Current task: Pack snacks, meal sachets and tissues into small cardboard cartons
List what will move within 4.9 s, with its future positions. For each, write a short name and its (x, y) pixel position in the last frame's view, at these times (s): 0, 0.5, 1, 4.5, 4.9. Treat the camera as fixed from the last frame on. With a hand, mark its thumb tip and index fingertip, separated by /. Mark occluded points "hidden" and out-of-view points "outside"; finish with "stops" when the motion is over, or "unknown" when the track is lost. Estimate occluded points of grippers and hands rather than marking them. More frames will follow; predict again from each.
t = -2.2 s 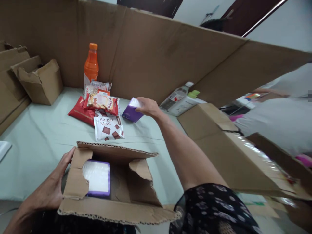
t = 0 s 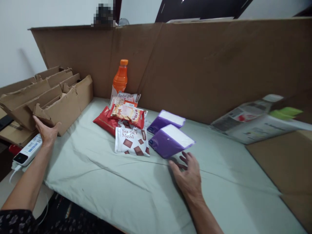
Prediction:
small cardboard carton: (300, 211) (300, 211) hidden (85, 85) (94, 93)
right hand: (170, 160)/(183, 149) (202, 156)/(207, 145) unknown

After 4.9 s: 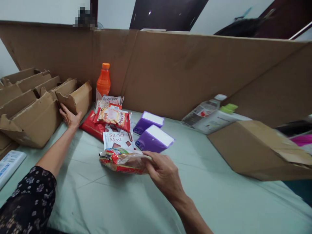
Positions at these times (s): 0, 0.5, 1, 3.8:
small cardboard carton: (256, 150) (256, 150) (283, 145) (129, 209)
clear and red bag of snacks: (125, 161) (133, 153) (136, 151) (136, 151)
left hand: (82, 111)/(61, 104) (103, 157)/(96, 135) (106, 157)/(98, 140) outside/(98, 169)
right hand: (146, 158)/(140, 154) (151, 142)/(150, 133) (263, 156)/(278, 151) outside

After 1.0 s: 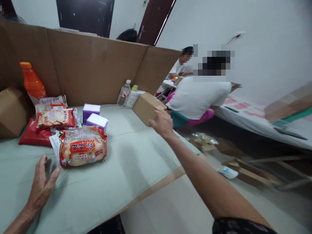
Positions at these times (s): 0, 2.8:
small cardboard carton: (150, 109) (65, 215)
left hand: (57, 167)/(46, 153) outside/(43, 185)
right hand: (147, 117)/(151, 112) (135, 142)/(135, 137)

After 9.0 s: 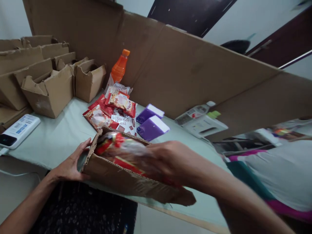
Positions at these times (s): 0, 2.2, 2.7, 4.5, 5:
small cardboard carton: (129, 170) (144, 159) (139, 161) (244, 159) (233, 142)
clear and red bag of snacks: (126, 151) (130, 160) hidden hidden hidden
left hand: (92, 179)/(91, 140) (96, 160)/(102, 140) (100, 155)/(112, 147) (120, 154)/(124, 147) unknown
right hand: (144, 161)/(150, 172) (171, 166)/(162, 159) (152, 177)/(144, 155) (249, 160)/(259, 156) (236, 143)/(247, 143)

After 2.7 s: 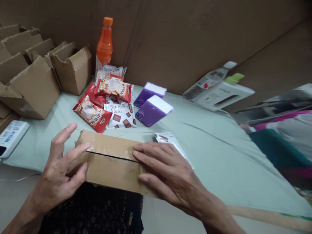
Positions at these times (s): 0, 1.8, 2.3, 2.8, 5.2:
small cardboard carton: (117, 162) (257, 130) (248, 112) (253, 114) (264, 118)
pair of white meal sachets: (171, 143) (171, 143) (171, 143) (171, 143) (164, 155)
left hand: (81, 157)/(91, 147) (114, 147)/(118, 140) unknown
right hand: (141, 174)/(130, 150) (273, 131)/(289, 124) (257, 112)/(272, 109) (286, 102)/outside (161, 176)/(159, 163)

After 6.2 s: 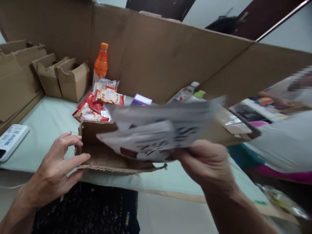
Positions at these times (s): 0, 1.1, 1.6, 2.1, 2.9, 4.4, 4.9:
small cardboard carton: (115, 150) (123, 153) (124, 154) (121, 157) (123, 153) (118, 149) (245, 175)
pair of white meal sachets: (158, 130) (119, 164) (119, 164) (119, 164) (119, 164) hidden hidden
red snack packet: (88, 114) (88, 114) (96, 119) (227, 95) (107, 152) hidden hidden
left hand: (78, 162)/(90, 158) (95, 170)/(98, 175) (97, 171)/(107, 170) (93, 166)/(94, 170) (92, 163)/(98, 164) (93, 154)/(104, 146) (118, 157)/(125, 148)
right hand: (157, 150)/(146, 156) (129, 97)/(123, 103) (99, 115)/(102, 117) (181, 138)/(191, 134) (120, 154)/(113, 158) (139, 175)/(125, 152) (273, 195)/(276, 182)

